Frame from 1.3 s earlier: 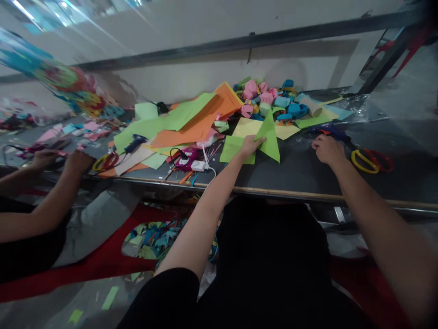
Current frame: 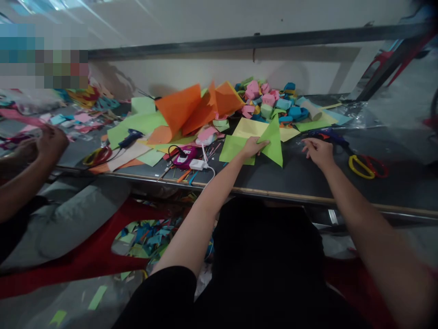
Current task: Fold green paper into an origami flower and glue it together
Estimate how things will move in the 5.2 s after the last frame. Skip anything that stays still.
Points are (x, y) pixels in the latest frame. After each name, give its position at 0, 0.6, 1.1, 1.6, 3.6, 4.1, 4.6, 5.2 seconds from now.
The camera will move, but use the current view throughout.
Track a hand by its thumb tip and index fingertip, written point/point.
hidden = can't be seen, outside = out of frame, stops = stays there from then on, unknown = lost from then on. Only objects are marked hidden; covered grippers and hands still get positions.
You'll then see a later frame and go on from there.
folded green paper triangle: (272, 142) (275, 145) (278, 145) (283, 150) (275, 149) (273, 154) (275, 149) (282, 144)
left hand: (272, 141)/(263, 147) (275, 145)/(267, 149) (277, 146)/(267, 151) (267, 136)/(266, 142) (211, 117)/(206, 105) unknown
right hand: (304, 141)/(301, 142) (290, 145)/(286, 155) (280, 149)/(284, 154) (279, 143)/(288, 152) (271, 143)/(274, 150) (270, 148)/(278, 156) (276, 141)/(282, 151) (282, 138)/(282, 146)

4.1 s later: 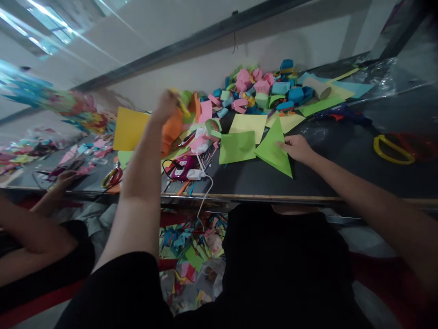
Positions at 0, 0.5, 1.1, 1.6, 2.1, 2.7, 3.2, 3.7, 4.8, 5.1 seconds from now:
folded green paper triangle: (274, 149) (276, 143) (283, 135) (283, 136) (285, 134) (285, 134) (285, 131) (275, 123) stops
right hand: (269, 143)/(280, 149) (274, 133)/(284, 143) (281, 129)/(284, 138) (282, 126)/(284, 135) (285, 125)/(285, 132) (281, 130)/(284, 128) (282, 126)/(283, 129) (270, 143)/(277, 145) (274, 134)/(278, 141) (272, 137)/(276, 141)

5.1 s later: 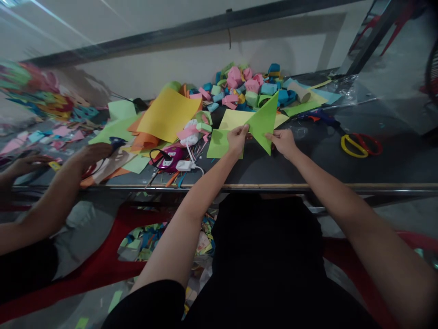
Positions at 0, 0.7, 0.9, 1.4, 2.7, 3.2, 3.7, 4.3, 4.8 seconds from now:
folded green paper triangle: (264, 123) (264, 121) (266, 119) (253, 114) (247, 111) stops
left hand: (250, 119)/(250, 127) (272, 145)/(264, 147) (271, 145)/(263, 150) (264, 136)/(259, 142) (261, 130)/(258, 137) stops
right hand: (260, 132)/(263, 138) (261, 129)/(271, 140) (267, 121)/(276, 138) (329, 48)/(322, 61) (300, 128)/(297, 126) (299, 128)/(300, 131) unknown

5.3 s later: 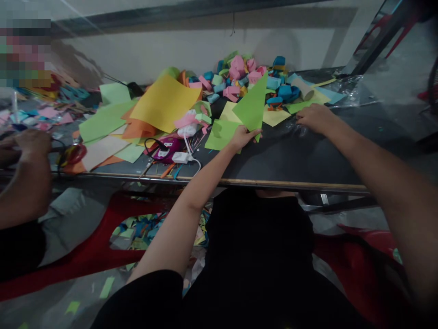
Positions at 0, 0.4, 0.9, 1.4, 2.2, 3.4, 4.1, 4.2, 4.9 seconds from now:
right hand: (299, 123)/(299, 127) (296, 124)/(296, 128) (304, 113)/(305, 114) (290, 132)/(297, 130) (307, 128)/(303, 129) (315, 133)/(305, 125) (305, 129)/(305, 132) (304, 129)/(305, 132) (309, 126)/(308, 128)

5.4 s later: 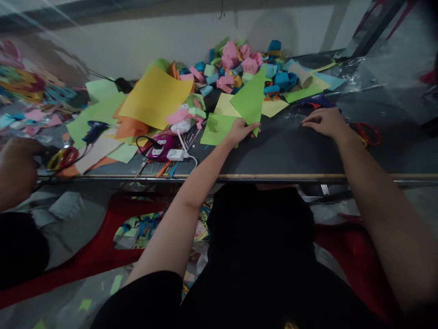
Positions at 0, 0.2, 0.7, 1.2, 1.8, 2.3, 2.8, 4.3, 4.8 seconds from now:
right hand: (303, 124)/(303, 125) (302, 123)/(303, 125) (303, 120)/(301, 122) (303, 125)/(302, 121) (307, 120)/(307, 122) (311, 109)/(313, 113) (311, 109)/(309, 110) (309, 112)/(307, 116) (301, 105)/(303, 110)

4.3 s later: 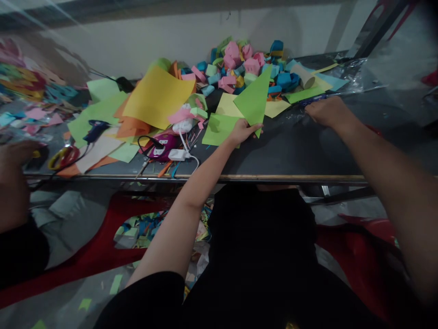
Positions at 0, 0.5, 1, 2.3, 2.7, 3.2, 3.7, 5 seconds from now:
right hand: (310, 113)/(308, 116) (303, 106)/(305, 111) (305, 115)/(302, 116) (302, 113)/(295, 113) (300, 114)/(301, 115) (300, 108)/(300, 109) (301, 106)/(299, 109) (303, 100)/(299, 102)

